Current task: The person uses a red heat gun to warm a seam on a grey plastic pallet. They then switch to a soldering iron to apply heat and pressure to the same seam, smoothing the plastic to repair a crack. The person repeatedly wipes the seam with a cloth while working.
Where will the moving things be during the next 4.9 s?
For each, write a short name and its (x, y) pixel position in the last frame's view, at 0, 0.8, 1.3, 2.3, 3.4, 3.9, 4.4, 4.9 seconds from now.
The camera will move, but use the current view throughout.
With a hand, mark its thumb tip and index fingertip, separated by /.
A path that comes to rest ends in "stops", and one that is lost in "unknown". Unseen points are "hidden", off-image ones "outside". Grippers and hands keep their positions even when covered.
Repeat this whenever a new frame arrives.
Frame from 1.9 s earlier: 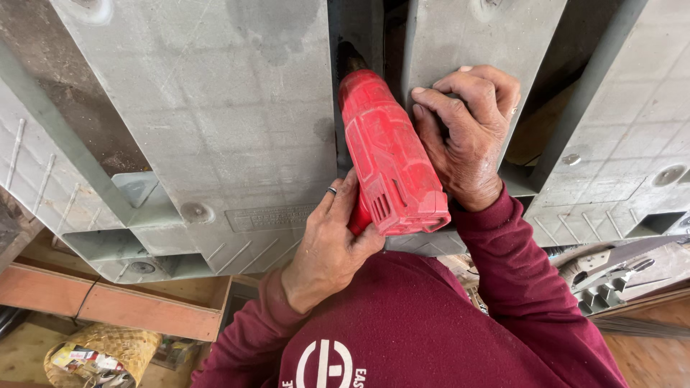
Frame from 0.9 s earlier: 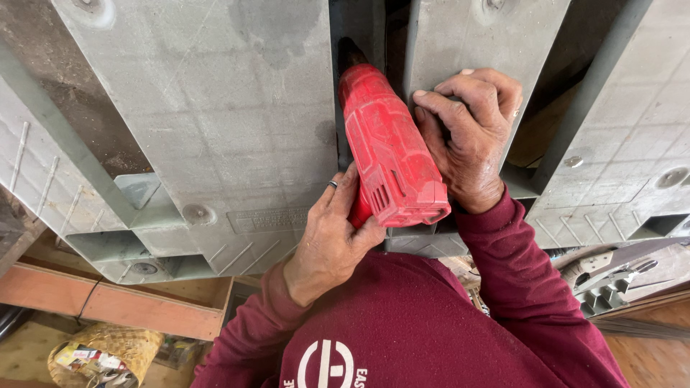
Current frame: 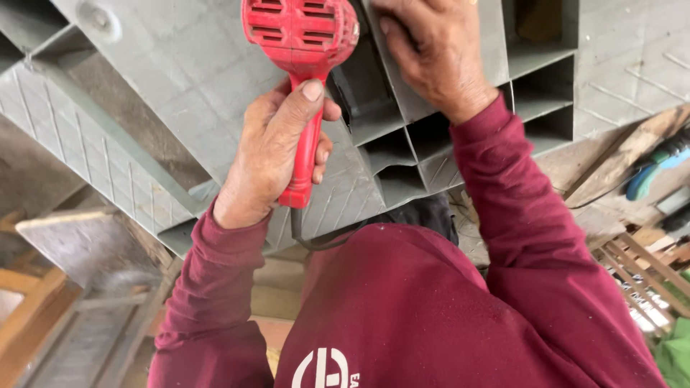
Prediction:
red heat gun: (302, 48) (328, 67) (326, 63) (332, 61) (347, 69) (349, 77) (341, 69) (339, 66)
left hand: (312, 78)/(331, 104) (327, 102)/(340, 105) (328, 96)/(338, 101) (336, 100)/(341, 97) (359, 113)/(354, 108) (363, 116)/(362, 105) (350, 109)/(358, 107) (349, 106)/(357, 115)
right hand: (398, 23)/(386, 8) (420, 60)/(415, 42) (413, 53)/(413, 41) (419, 51)/(417, 42) (422, 48)/(422, 30) (418, 48)/(420, 26) (422, 48)/(413, 20) (416, 47)/(410, 23)

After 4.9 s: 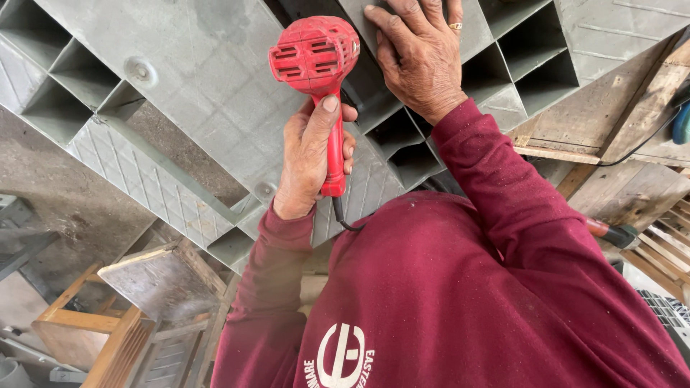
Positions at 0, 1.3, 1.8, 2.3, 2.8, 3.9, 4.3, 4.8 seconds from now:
red heat gun: (317, 67) (311, 71) (342, 95) (357, 122) (360, 115) (310, 196) (358, 171) (390, 125)
left hand: (329, 98)/(345, 107) (323, 103)/(338, 101) (359, 126)/(361, 116) (365, 179)/(345, 137) (372, 170)/(345, 130) (354, 231)/(319, 206) (373, 222)/(364, 195) (419, 199)/(376, 143)
right hand: (387, 35)/(374, 15) (386, 35)/(373, 15) (386, 37)/(371, 19) (386, 36)/(363, 12) (387, 41)/(363, 18) (364, 223)/(337, 212) (395, 209)/(360, 194) (375, 190)/(363, 153)

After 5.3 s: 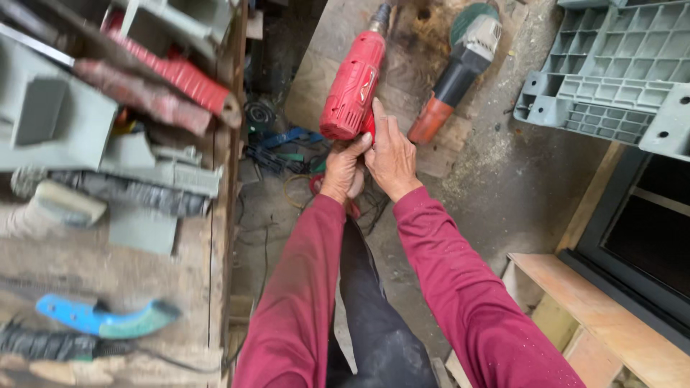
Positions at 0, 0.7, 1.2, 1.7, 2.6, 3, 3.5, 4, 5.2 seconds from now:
red heat gun: (356, 88) (545, 219) (545, 219) (545, 219) (545, 219) (545, 219) (545, 219) (545, 219) hidden
soldering iron with green and black handle: (27, 342) (27, 342) (27, 342) (395, 61) (415, 212) (381, 157) (386, 126) (383, 128) (402, 156)
left hand: (368, 135)/(366, 119) (417, 164)/(418, 148) (339, 183)/(320, 156) (376, 141)/(369, 120) (321, 170)/(330, 171) (337, 140)/(340, 142) (383, 160)/(378, 145) (369, 149)/(390, 145) (419, 168)/(391, 171)
right hand: (374, 142)/(379, 98) (429, 160)/(435, 144) (352, 134)/(359, 118) (392, 74)/(408, 72) (405, 248)/(416, 210) (384, 175)/(374, 169) (397, 138)/(383, 136) (392, 139)/(380, 127) (411, 6)/outside

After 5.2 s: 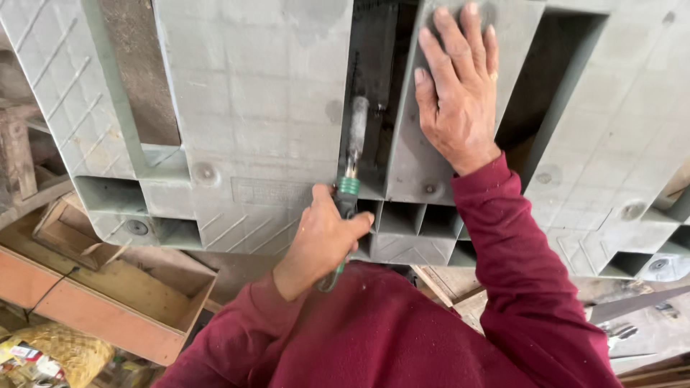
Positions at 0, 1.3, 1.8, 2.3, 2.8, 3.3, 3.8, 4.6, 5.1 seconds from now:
soldering iron with green and black handle: (348, 184) (346, 162) (342, 155) (345, 150) (345, 149) (353, 155) (346, 157) stops
left hand: (367, 208)/(336, 197) (362, 190)/(340, 188) (361, 182)/(342, 183) (362, 174)/(348, 182) (362, 175)/(347, 180) (374, 184)/(346, 170) (367, 186)/(334, 170) (360, 180)/(335, 174) (361, 183)/(337, 180)
right hand: (424, 63)/(424, 25) (407, 79)/(416, 44) (409, 82)/(417, 47) stops

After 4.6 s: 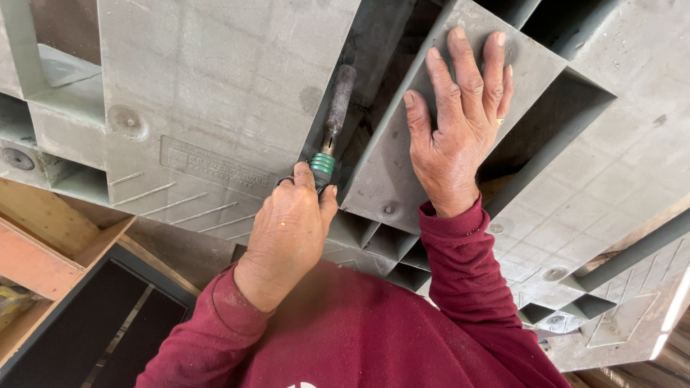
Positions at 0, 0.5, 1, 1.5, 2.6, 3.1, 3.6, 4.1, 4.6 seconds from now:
soldering iron with green and black handle: (322, 163) (323, 167) (327, 161) (320, 176) (310, 179) (312, 182) (319, 186) (320, 183) (317, 180)
left hand: (332, 189)/(303, 173) (333, 193)/(304, 181) (336, 184)/(311, 176) (330, 203)/(299, 183) (323, 208)/(292, 191) (324, 210)/(292, 188) (329, 216)/(299, 193) (330, 210)/(299, 187) (328, 208)/(294, 183)

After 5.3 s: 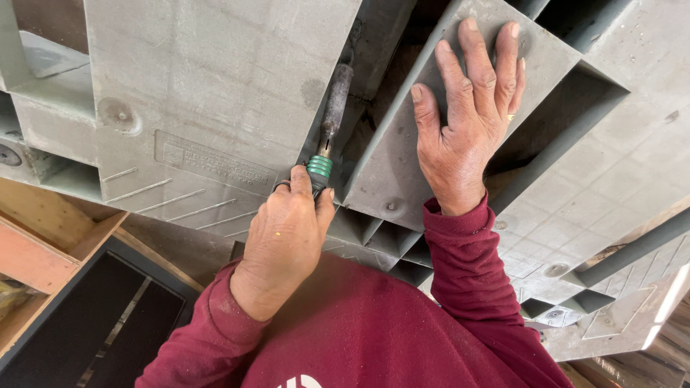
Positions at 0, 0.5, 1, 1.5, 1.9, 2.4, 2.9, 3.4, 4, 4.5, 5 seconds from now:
soldering iron with green and black handle: (319, 166) (319, 169) (319, 169) (315, 179) (314, 179) (306, 184) (324, 189) (322, 181) (320, 179) (330, 182) (324, 178)
left hand: (330, 193)/(296, 172) (330, 199)/(296, 175) (332, 197)/(297, 174) (326, 206)/(289, 182) (325, 207)/(289, 184) (319, 211)/(286, 197) (335, 217)/(306, 199) (337, 207)/(310, 200) (333, 205)/(305, 190) (342, 209)/(311, 186) (337, 206)/(302, 181)

